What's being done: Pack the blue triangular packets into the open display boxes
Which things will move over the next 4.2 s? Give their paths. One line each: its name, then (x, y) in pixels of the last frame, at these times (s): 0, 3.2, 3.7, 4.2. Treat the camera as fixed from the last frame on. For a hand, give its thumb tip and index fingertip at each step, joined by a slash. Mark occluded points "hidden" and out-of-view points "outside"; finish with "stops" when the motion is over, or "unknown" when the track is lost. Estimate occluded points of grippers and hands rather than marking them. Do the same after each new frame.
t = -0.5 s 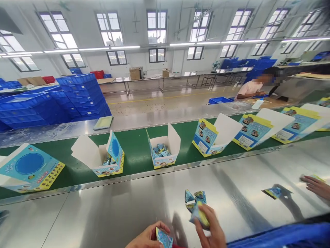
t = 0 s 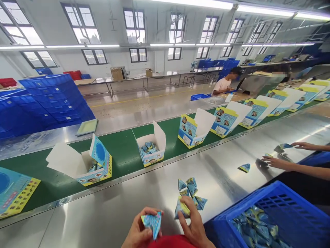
blue triangular packet: (153, 223) (153, 166) (195, 166) (211, 192)
blue triangular packet: (182, 207) hidden (273, 197) (234, 200)
left hand: (153, 224)/(156, 213) (153, 173)/(146, 165) (196, 172)/(180, 162) (210, 191)/(199, 174)

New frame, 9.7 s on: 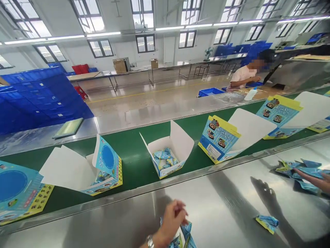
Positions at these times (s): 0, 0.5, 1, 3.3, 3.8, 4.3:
bunch of blue triangular packets: hidden (193, 237) (171, 247) stops
left hand: (187, 207)/(182, 204) outside (147, 240)/(147, 219) (146, 229)/(144, 223) (163, 215)/(161, 208) (136, 233)/(135, 234)

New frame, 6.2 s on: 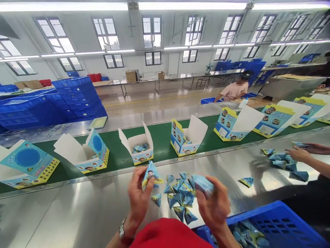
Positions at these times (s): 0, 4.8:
left hand: (150, 187)/(147, 180) (135, 187)/(122, 196)
right hand: (203, 196)/(211, 186) (217, 181)/(228, 190)

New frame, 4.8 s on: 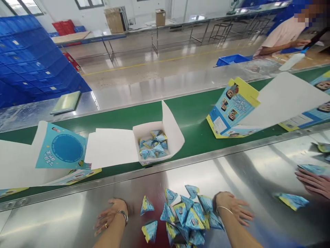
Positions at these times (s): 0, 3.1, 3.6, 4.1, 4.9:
open blue and yellow display box: (237, 112) (208, 128) (201, 130) (195, 130) (186, 153)
blue triangular packet: hidden hidden hidden (143, 234) (163, 200)
right hand: (234, 194)/(248, 205) (211, 117)/(218, 115) (184, 139)/(173, 129) (182, 147)/(175, 136) (200, 203)/(197, 194)

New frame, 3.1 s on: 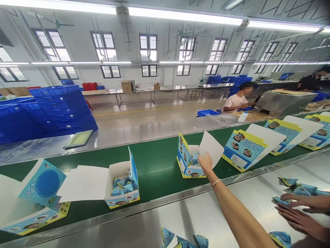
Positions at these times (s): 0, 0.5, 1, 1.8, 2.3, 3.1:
open blue and yellow display box: (194, 159) (190, 160) (185, 159) (180, 170) stops
blue triangular packet: hidden hidden outside (167, 234) outside outside
blue triangular packet: hidden hidden (199, 237) (198, 232) outside outside
right hand: (195, 152)/(200, 151) (180, 170)/(171, 161) (179, 177)/(173, 167) (201, 236)/(197, 227) unknown

